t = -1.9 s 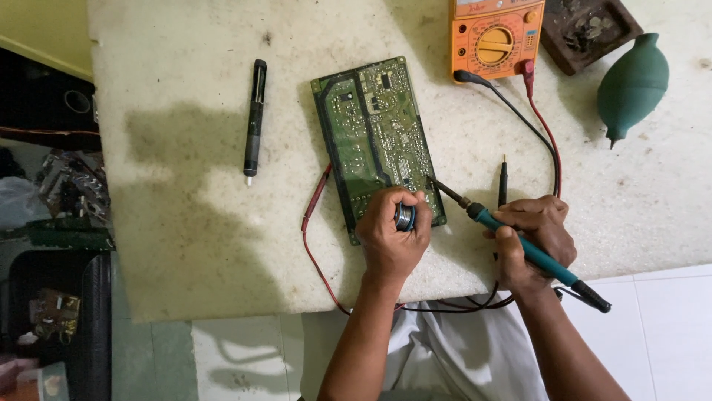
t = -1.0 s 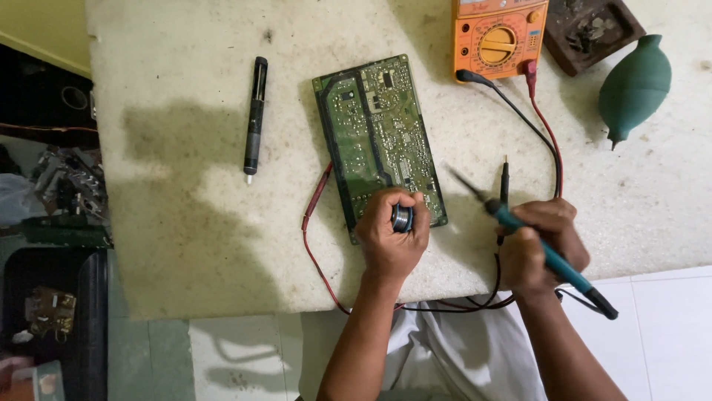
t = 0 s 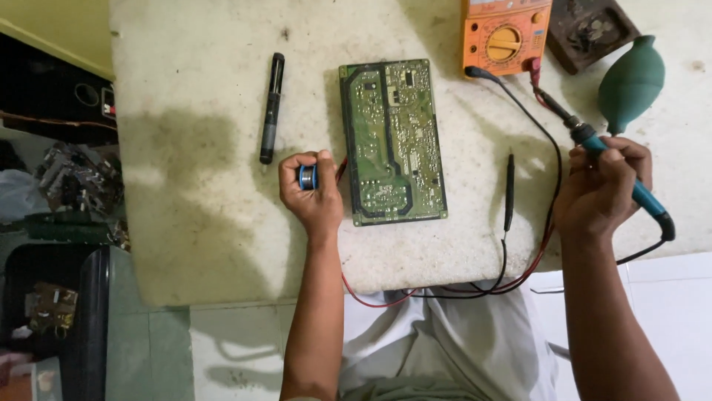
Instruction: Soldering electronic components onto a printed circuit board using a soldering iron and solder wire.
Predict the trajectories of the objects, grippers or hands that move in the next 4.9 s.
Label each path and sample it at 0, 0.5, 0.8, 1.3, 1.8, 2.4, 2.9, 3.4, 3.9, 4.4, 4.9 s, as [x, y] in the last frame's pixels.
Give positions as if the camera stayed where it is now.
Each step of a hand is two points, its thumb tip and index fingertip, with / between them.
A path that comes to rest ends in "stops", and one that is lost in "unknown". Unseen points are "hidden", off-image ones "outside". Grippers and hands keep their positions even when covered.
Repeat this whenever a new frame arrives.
green printed circuit board: [393, 141] [393, 141] [393, 141] [393, 141] [393, 141] [393, 141] [393, 141] [393, 141] [393, 141] [397, 143] [369, 68]
teal soldering iron: [610, 159] [609, 157] [607, 157] [607, 156] [606, 157] [605, 155] [608, 157] [606, 155] [603, 157] [496, 106] [454, 65]
blue spool of solder wire: [308, 177] [310, 177] [310, 178] [311, 177] [311, 178] [310, 177] [312, 178] [312, 176] [301, 155] [327, 106] [290, 82]
left hand: [323, 155]/[315, 163] [324, 155]/[316, 165] [324, 155]/[317, 164] [327, 155]/[319, 164] [326, 155]/[319, 164] [326, 156]/[319, 165] [327, 156]/[321, 165] [327, 155]/[320, 164] [323, 131]/[312, 134] [357, 107]/[345, 102] [319, 63]/[313, 57]
right hand: [607, 157]/[606, 151] [608, 156]/[608, 150] [609, 155]/[608, 148] [606, 155]/[606, 147] [606, 156]/[605, 148] [606, 155]/[606, 146] [608, 155]/[608, 146] [607, 154]/[607, 149] [604, 155]/[605, 150] [469, 92]/[464, 80] [415, 74]/[434, 43]

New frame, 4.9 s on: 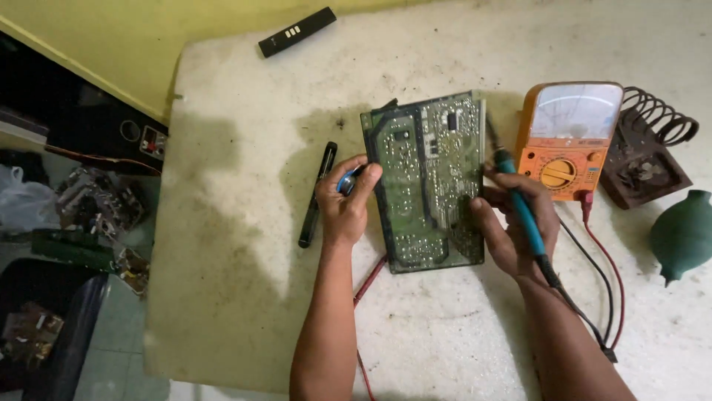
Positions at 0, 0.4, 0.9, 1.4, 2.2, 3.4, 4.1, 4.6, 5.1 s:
green printed circuit board: [428, 183] [430, 176] [403, 158] stops
teal soldering iron: [518, 200] [517, 194] [555, 194] [541, 201] [517, 194] [603, 188] [608, 171] [529, 240] [501, 242]
blue spool of solder wire: [347, 182] [362, 182] [343, 179] stops
left hand: [379, 169]/[373, 162] [388, 168]/[376, 144] [360, 162]/[345, 139] stops
right hand: [476, 199]/[500, 177] [474, 190]/[498, 170] [564, 202]/[554, 174] [541, 193]/[536, 185] [513, 184]/[509, 177] [619, 175]/[605, 172] [637, 166]/[612, 154] [497, 218]/[524, 212] [486, 224]/[480, 220]

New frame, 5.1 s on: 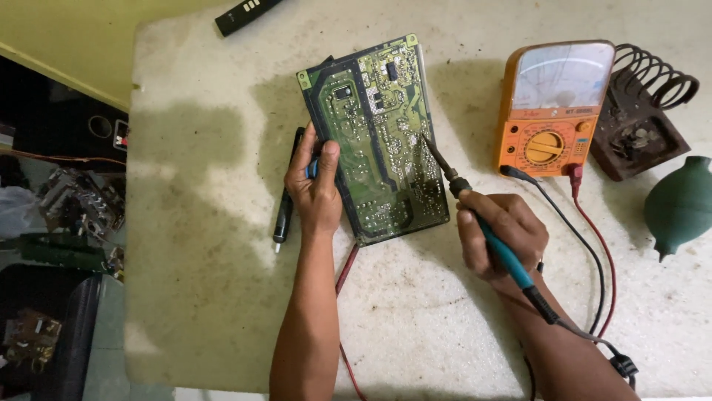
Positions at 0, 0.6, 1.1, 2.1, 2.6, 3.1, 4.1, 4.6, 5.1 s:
teal soldering iron: [485, 228] [486, 227] [480, 226] [483, 226] [490, 233] [644, 195] [502, 214] stops
right hand: [468, 209]/[462, 205] [470, 209]/[463, 200] [462, 205]/[459, 200] [463, 206]/[460, 195] [471, 213]/[471, 202] [639, 189]/[653, 174] [477, 192]/[476, 173] stops

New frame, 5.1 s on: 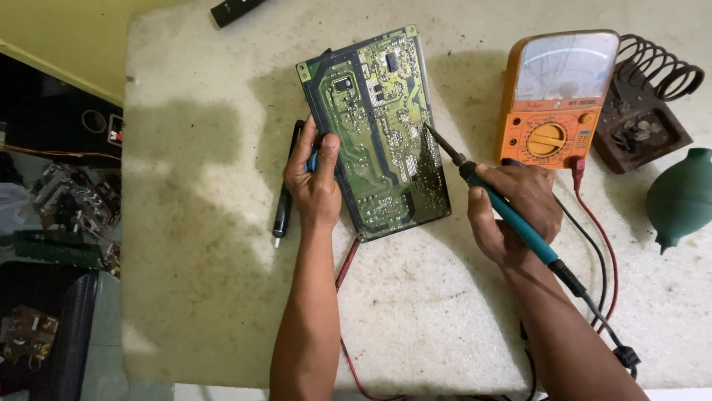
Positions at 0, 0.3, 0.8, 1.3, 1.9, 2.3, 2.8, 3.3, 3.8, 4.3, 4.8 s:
teal soldering iron: [503, 207] [502, 206] [608, 180] [576, 201] [535, 209] [531, 204] [532, 204] [531, 203] [530, 206] [537, 210] [534, 210]
right hand: [475, 185]/[474, 169] [474, 184]/[475, 169] [599, 172]/[605, 156] [557, 183]/[565, 172] [509, 188]/[511, 183] [505, 178]/[507, 171] [506, 175]/[509, 169] [505, 176]/[510, 171] [504, 181]/[508, 176] stops

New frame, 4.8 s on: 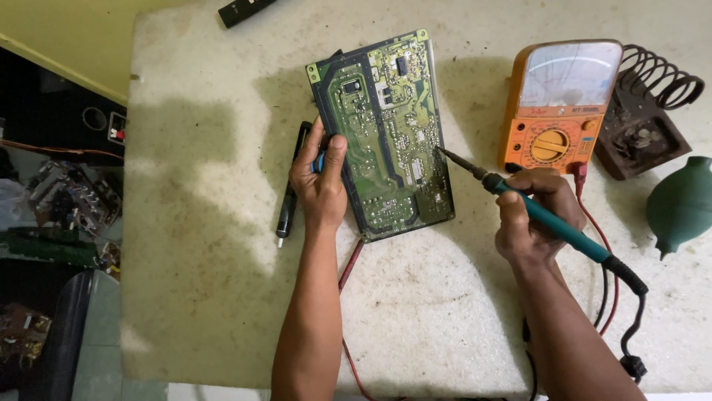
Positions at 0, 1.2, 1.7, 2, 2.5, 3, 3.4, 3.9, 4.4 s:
teal soldering iron: [538, 214] [540, 215] [566, 214] [597, 200] [598, 198] [594, 195] [592, 193] [587, 190] [579, 190]
right hand: [511, 186]/[513, 180] [515, 191]/[518, 189] [542, 192]/[546, 185] [583, 186]/[586, 179] [582, 187]/[589, 177] [581, 182]/[583, 174] [578, 180]/[582, 170] [573, 178]/[578, 168] [560, 177]/[562, 168]

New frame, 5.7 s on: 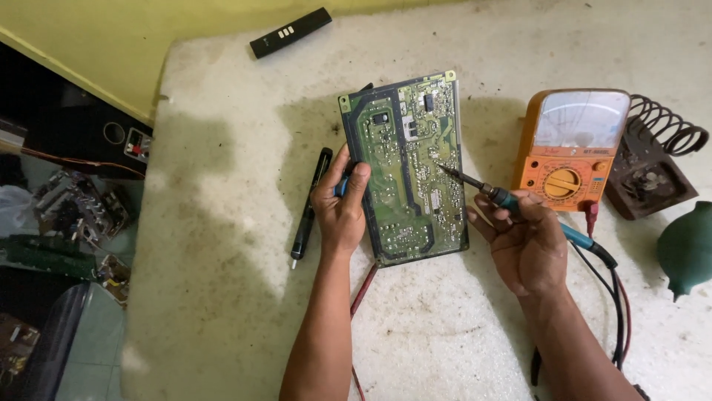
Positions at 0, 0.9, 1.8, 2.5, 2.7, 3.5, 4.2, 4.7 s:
right hand: [525, 204]/[512, 195] [521, 207]/[508, 197] [519, 206]/[507, 197] [522, 196]/[504, 199] [523, 194]/[505, 199] [539, 207]/[523, 205] [528, 206]/[514, 202] [527, 206]/[512, 202]

